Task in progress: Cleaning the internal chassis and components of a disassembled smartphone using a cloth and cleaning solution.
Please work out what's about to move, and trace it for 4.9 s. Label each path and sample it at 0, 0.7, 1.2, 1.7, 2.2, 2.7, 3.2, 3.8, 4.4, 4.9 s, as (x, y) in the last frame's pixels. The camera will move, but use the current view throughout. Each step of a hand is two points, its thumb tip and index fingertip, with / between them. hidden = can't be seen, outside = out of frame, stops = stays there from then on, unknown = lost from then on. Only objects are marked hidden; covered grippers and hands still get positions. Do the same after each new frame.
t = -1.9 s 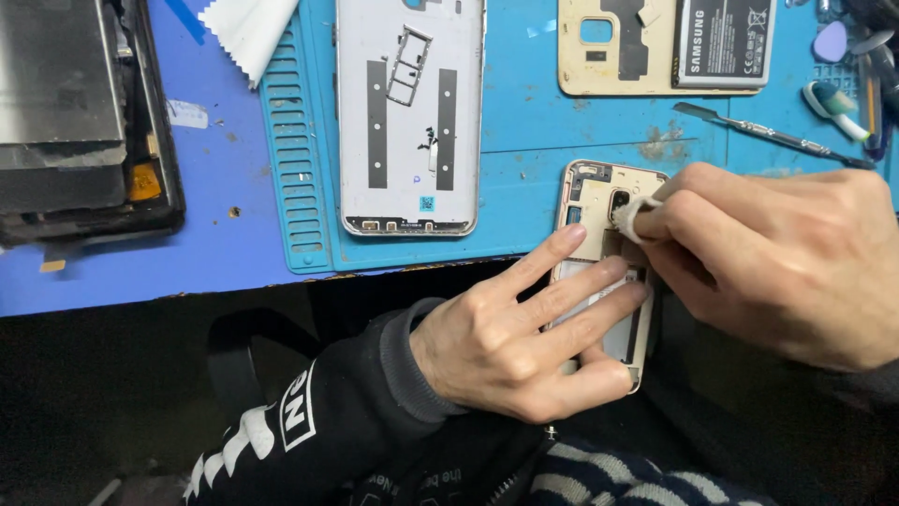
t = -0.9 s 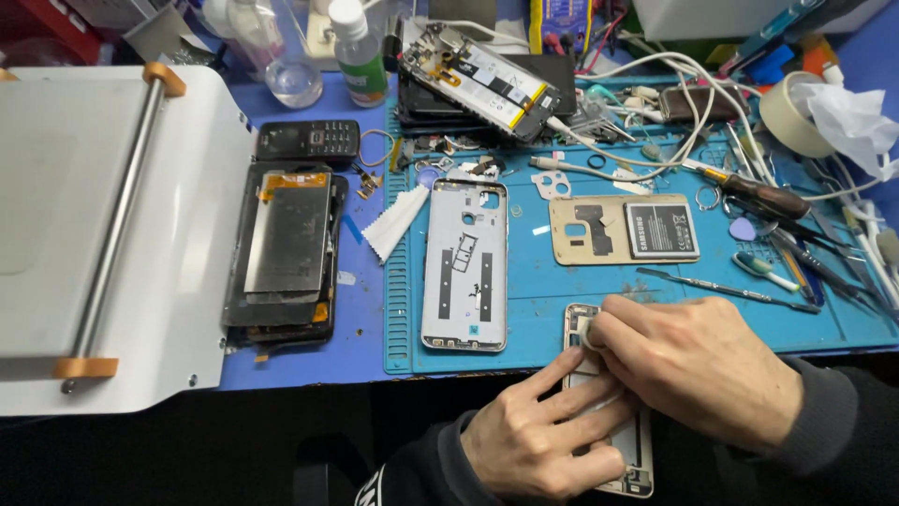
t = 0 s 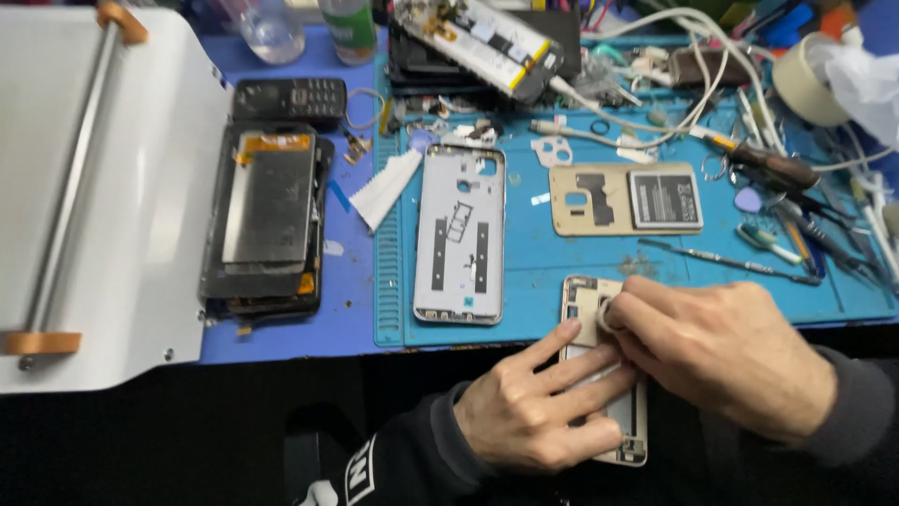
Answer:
gold smartphone chassis: (604, 370) (588, 358) (589, 356) (592, 359) (596, 367) (604, 373) (596, 364) (592, 362) (596, 363) (603, 361)
crumpled off-white cleaning cloth: (608, 315) (586, 311) (659, 299) (603, 290) (595, 298) (679, 323) (635, 283) (562, 274) (573, 274) (569, 261)
left hand: (605, 413)/(589, 418) (581, 397)/(576, 413) (583, 392)/(575, 415) (588, 396)/(573, 418) (591, 404)/(582, 426) (600, 411)/(586, 434) (595, 403)/(582, 426) (589, 402)/(579, 423) (590, 404)/(583, 424) (607, 415)/(580, 417)
right hand: (621, 345)/(625, 326) (614, 333)/(620, 315) (700, 311)/(664, 294) (645, 324)/(603, 295) (670, 330)/(612, 303) (678, 317)/(673, 301) (640, 287)/(643, 271) (589, 284)/(591, 266) (585, 285)/(586, 267) (599, 283)/(569, 259)

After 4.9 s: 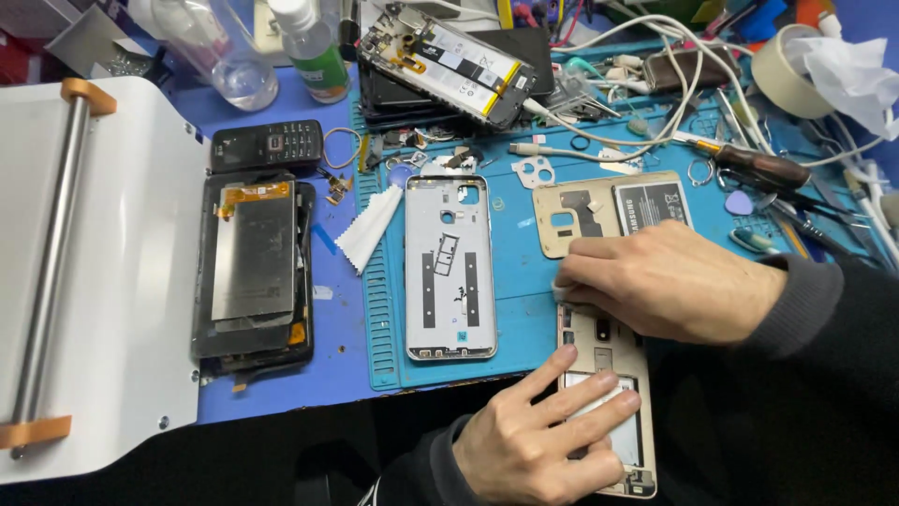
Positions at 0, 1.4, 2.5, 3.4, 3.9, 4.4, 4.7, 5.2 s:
gold smartphone chassis: (605, 394) (607, 399) (584, 400) (579, 397) (583, 405) (569, 387) (550, 385) (623, 350)
crumpled off-white cleaning cloth: (563, 292) (550, 301) (636, 313) (570, 308) (555, 311) (600, 298) (672, 300) (740, 304)
left hand: (614, 451)/(587, 454) (617, 468)/(591, 458) (583, 438)/(570, 463) (581, 439)/(565, 462) (584, 447)/(572, 469) (610, 469)/(616, 448) (591, 444)/(609, 435) (598, 418)/(594, 413)
right hand: (595, 313)/(563, 291) (590, 314)/(558, 295) (636, 318)/(640, 300) (583, 309)/(576, 295) (581, 320)/(577, 304) (605, 305)/(610, 290) (675, 306)/(678, 284) (740, 303)/(745, 281)

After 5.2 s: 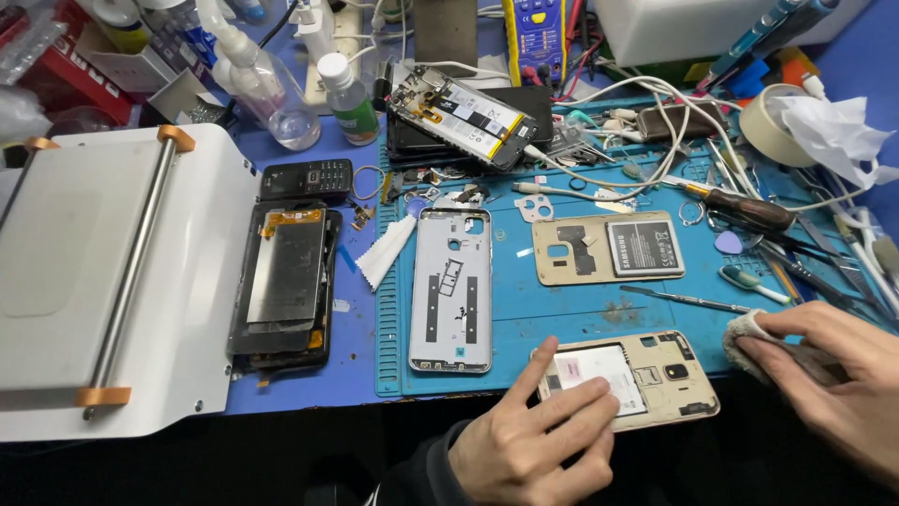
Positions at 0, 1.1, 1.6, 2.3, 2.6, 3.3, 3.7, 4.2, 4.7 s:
gold smartphone chassis: (627, 381) (595, 367) (594, 368) (595, 372) (596, 374) (606, 382) stops
crumpled off-white cleaning cloth: (750, 342) (707, 348) (687, 372) (660, 352) (661, 357) (687, 374) (691, 386) (680, 332) (698, 387)
left hand: (602, 448)/(598, 443) (601, 407)/(627, 379) (605, 404)/(629, 378) (605, 411)/(628, 382) (606, 413)/(629, 385) (613, 421)/(634, 394) (617, 419)/(638, 392) stops
right hand: (750, 341)/(754, 319) (733, 372)/(711, 338) (733, 418)/(684, 369) (731, 415)/(675, 365) (736, 419)/(677, 368) (754, 433)/(689, 365) (755, 441)/(693, 370) (741, 421)/(680, 349) (768, 454)/(697, 378)

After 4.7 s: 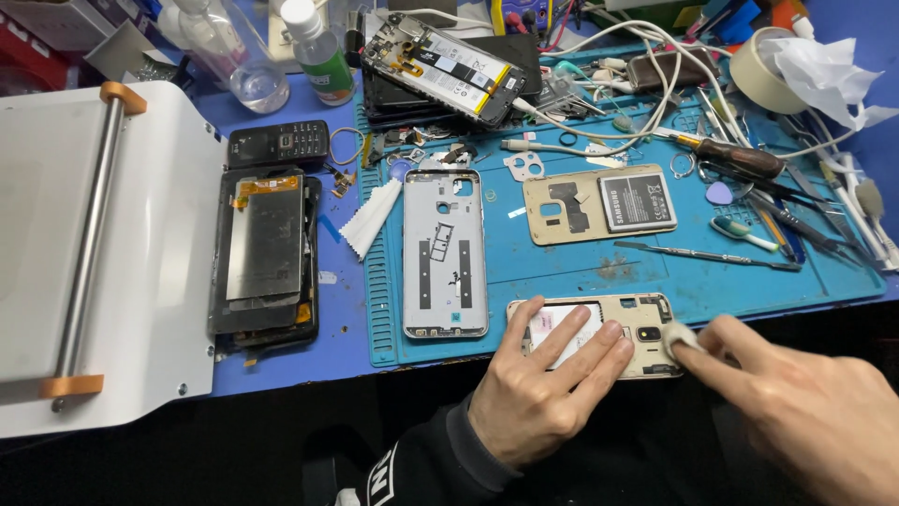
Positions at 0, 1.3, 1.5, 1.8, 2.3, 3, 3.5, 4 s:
gold smartphone chassis: (596, 337) (582, 329) (579, 329) (580, 330) (583, 333) (585, 344) stops
crumpled off-white cleaning cloth: (680, 339) (668, 328) (656, 309) (657, 309) (642, 306) (698, 325) (666, 316) (659, 314)
right hand: (747, 396)/(679, 330) (719, 349)/(648, 305) (737, 349)/(665, 312) (743, 354)/(661, 312) (724, 347)/(653, 314) (703, 320)/(694, 309) (669, 315)/(661, 303) (663, 312)/(658, 300)

